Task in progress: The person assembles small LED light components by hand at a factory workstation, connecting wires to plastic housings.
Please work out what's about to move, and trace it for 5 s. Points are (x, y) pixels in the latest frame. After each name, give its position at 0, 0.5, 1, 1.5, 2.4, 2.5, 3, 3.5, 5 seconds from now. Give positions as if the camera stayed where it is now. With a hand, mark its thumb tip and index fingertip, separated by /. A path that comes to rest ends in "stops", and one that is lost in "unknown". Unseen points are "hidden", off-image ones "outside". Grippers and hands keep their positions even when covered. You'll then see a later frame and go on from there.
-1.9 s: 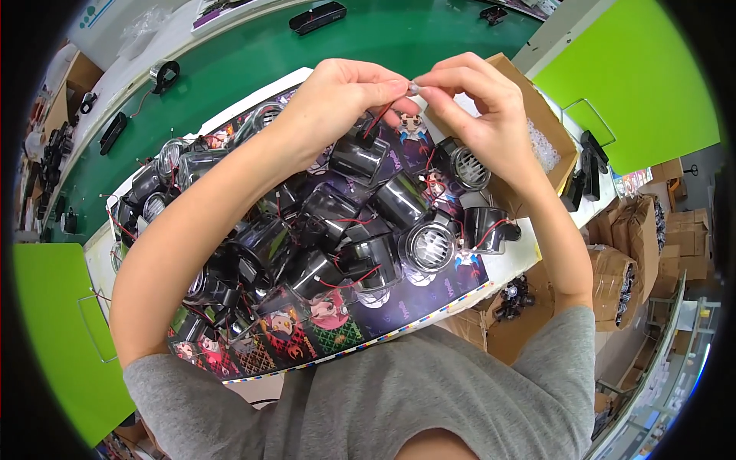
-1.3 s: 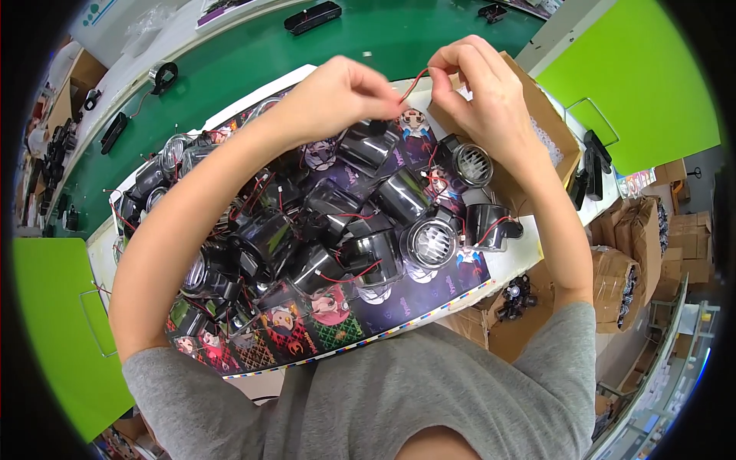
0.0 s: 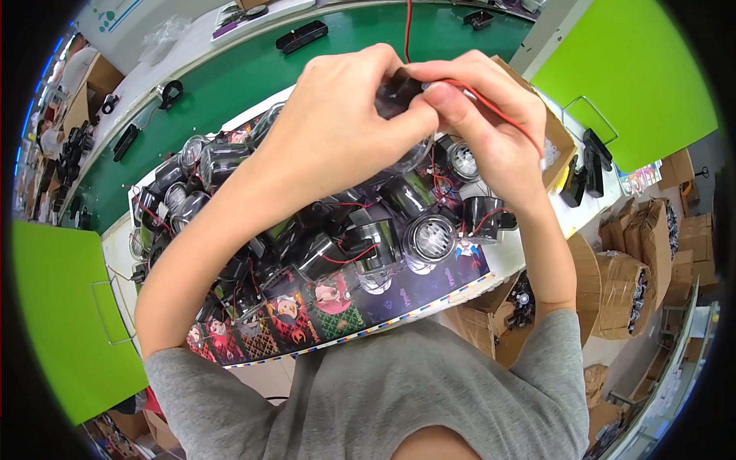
black cylindrical lamp housing with red wires: (400, 121) (401, 149) (339, 178) (335, 231) (346, 222) (341, 219) (352, 185) (327, 176) (366, 149)
left hand: (418, 104)/(397, 83) (399, 150)/(390, 102) (352, 181)/(342, 134) (292, 169)/(327, 159) (348, 200)/(341, 171) (344, 196)/(341, 169) (344, 180)/(349, 154) (332, 166)/(347, 130) (416, 96)/(420, 102)
right hand: (432, 95)/(418, 69) (418, 132)/(426, 109) (365, 155)/(366, 137) (358, 177)/(346, 162) (375, 185)/(361, 171) (373, 187)/(359, 172) (365, 179)/(384, 172) (409, 175)/(383, 130) (497, 115)/(500, 114)

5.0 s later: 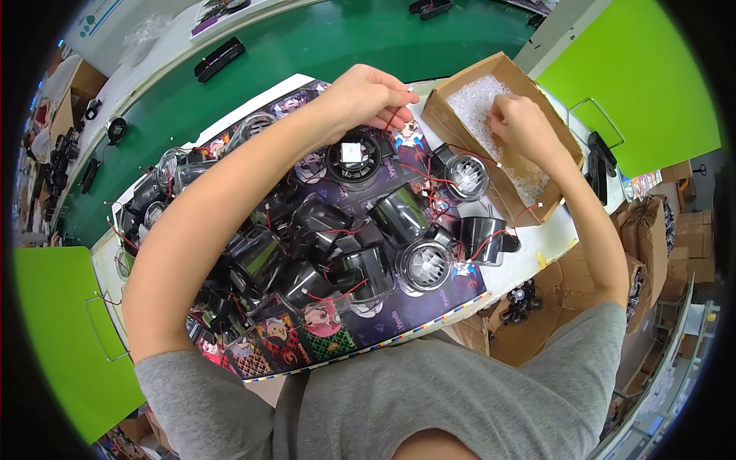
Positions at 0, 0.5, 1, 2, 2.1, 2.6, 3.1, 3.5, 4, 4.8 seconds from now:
black cylindrical lamp housing with red wires: (354, 158) (354, 158) (348, 164) (379, 146) (394, 141) (373, 152) (343, 139) (307, 98) (301, 92) (316, 104)
left hand: (410, 97)/(414, 104) (413, 100)/(415, 102) (408, 107)/(411, 108) (390, 121)/(391, 126) (395, 131)/(391, 131) (385, 70)/(411, 64) (346, 37)/(418, 58) (338, 41)/(360, 22) (325, 75)/(336, 23) (323, 93)/(353, 33)
right hand: (499, 116)/(503, 114) (504, 122)/(501, 112) (427, 100)/(420, 94) (409, 71)/(410, 65) (406, 68)/(406, 61) outside outside outside (384, 72)/(358, 36) (383, 90)/(381, 70)

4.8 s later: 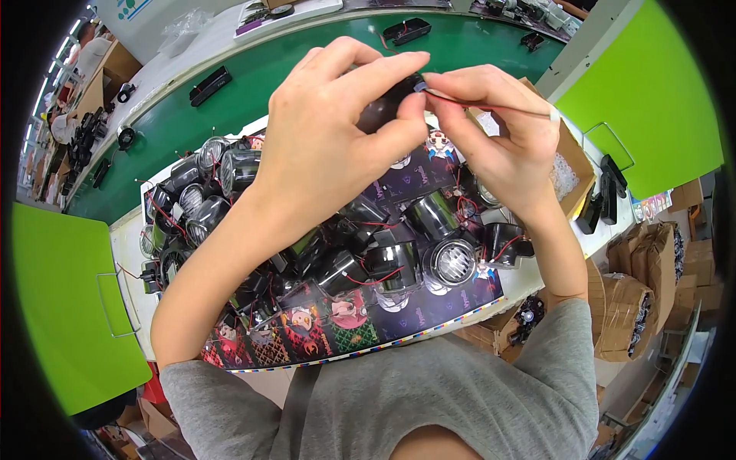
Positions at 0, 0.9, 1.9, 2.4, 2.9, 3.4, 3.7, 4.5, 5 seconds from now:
black cylindrical lamp housing with red wires: (385, 106) (374, 125) (365, 154) (397, 161) (375, 163) (363, 157) (342, 132) (339, 124) (281, 95)
left hand: (390, 98)/(420, 54) (378, 111)/(393, 79) (379, 140)/(401, 104) (388, 162)/(387, 141) (379, 147)/(388, 118) (378, 137)/(406, 102) (375, 120)/(386, 72) (377, 57)/(374, 67) (313, 63)/(303, 61)
right hand: (438, 102)/(440, 86) (409, 118)/(431, 105) (419, 149)/(429, 134) (423, 160)/(433, 155) (406, 145)/(420, 133) (404, 134)/(431, 128) (412, 113)/(406, 92) (413, 75)/(402, 67) (526, 150)/(527, 143)

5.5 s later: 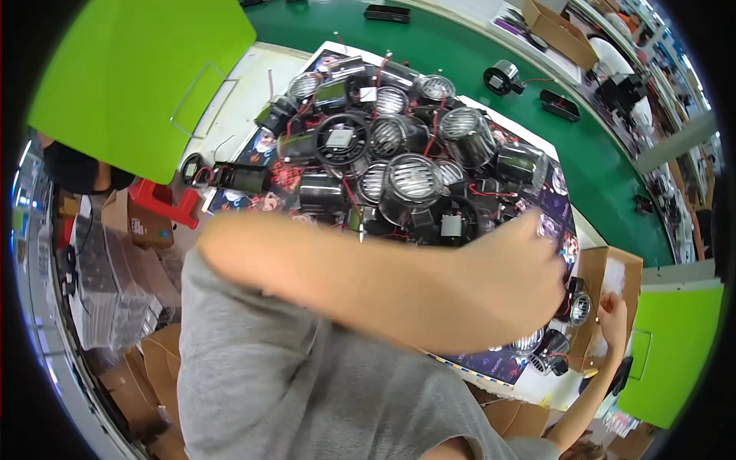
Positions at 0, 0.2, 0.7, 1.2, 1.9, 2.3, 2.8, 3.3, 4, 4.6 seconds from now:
long black plastic lamp assembly: (224, 175) (224, 175) (228, 178) (200, 36) (654, 183) (657, 193) (655, 215) (652, 226) (660, 229) (665, 240)
left hand: (507, 299)/(523, 271) (315, 244)/(337, 189) (200, 193)/(203, 152) (187, 81)/(182, 48) (584, 253)/(616, 212) (498, 363)/(522, 354) (502, 360)/(513, 352) (496, 366)/(510, 358) (487, 370)/(512, 364) (511, 364)/(532, 347)
right hand: (599, 304)/(599, 305) (601, 304)/(601, 301) (603, 303)/(606, 294) (587, 267)/(595, 246) (668, 179)/(649, 185) (665, 187)/(658, 195) (664, 209)/(654, 219) (660, 219)/(650, 226) (669, 227)/(657, 234) (673, 240)/(663, 244)

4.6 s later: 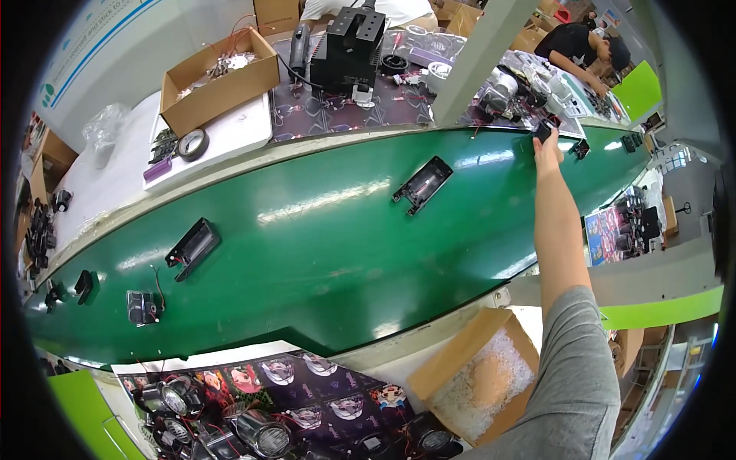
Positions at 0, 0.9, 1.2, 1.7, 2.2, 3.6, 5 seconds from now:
long black plastic lamp assembly: (545, 130) (558, 146) (560, 140) (547, 117) (544, 124) hidden hidden
black cylindrical lamp housing with red wires: (260, 432) (260, 432) (260, 432) (260, 432) (260, 432) (260, 432) (307, 360)
left hand: outside/(437, 442) outside outside/(434, 447) (430, 453)/(439, 431) (414, 450)/(426, 434) outside (322, 383)/(304, 349)
right hand: (555, 126)/(546, 137) (546, 150)/(565, 170) (541, 134)/(572, 153) (534, 119)/(559, 120) (534, 132)/(552, 121) (478, 176)/(501, 143) (447, 406)/(448, 399)

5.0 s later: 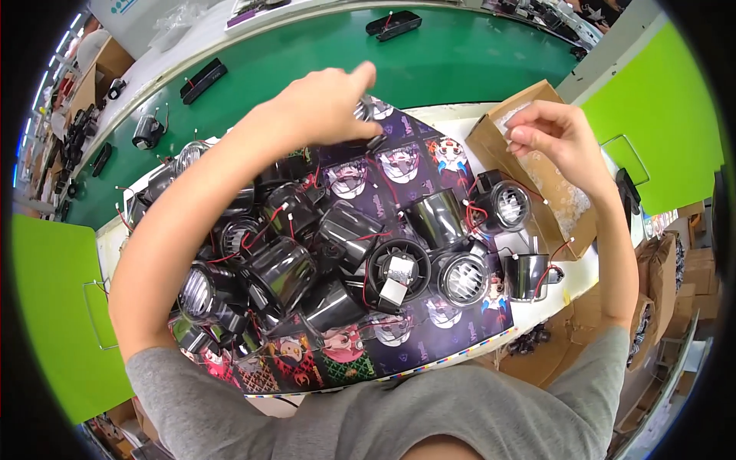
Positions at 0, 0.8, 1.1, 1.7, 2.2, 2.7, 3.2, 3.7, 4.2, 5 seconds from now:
black cylindrical lamp housing with red wires: (359, 122) (374, 136) (382, 136) (395, 142) (396, 142) (403, 142) (418, 140) (423, 141) (417, 141) (427, 150)
left hand: (375, 129)/(362, 90) (406, 74)/(412, 89) (442, 63)/(444, 88) (461, 64)/(459, 91) (466, 60)/(467, 86) (465, 80)/(476, 73) (428, 113)/(419, 106) (417, 137)/(422, 114) (422, 140)/(429, 121) (421, 129)/(421, 118)
right hand: (515, 132)/(514, 133) (461, 82)/(454, 73) (468, 77)/(459, 70) (474, 76)/(474, 61) (472, 78)/(471, 64) (474, 73)/(469, 70) (486, 63)/(482, 68) (443, 116)/(436, 115) (440, 128)/(434, 121) (437, 129)/(444, 125)

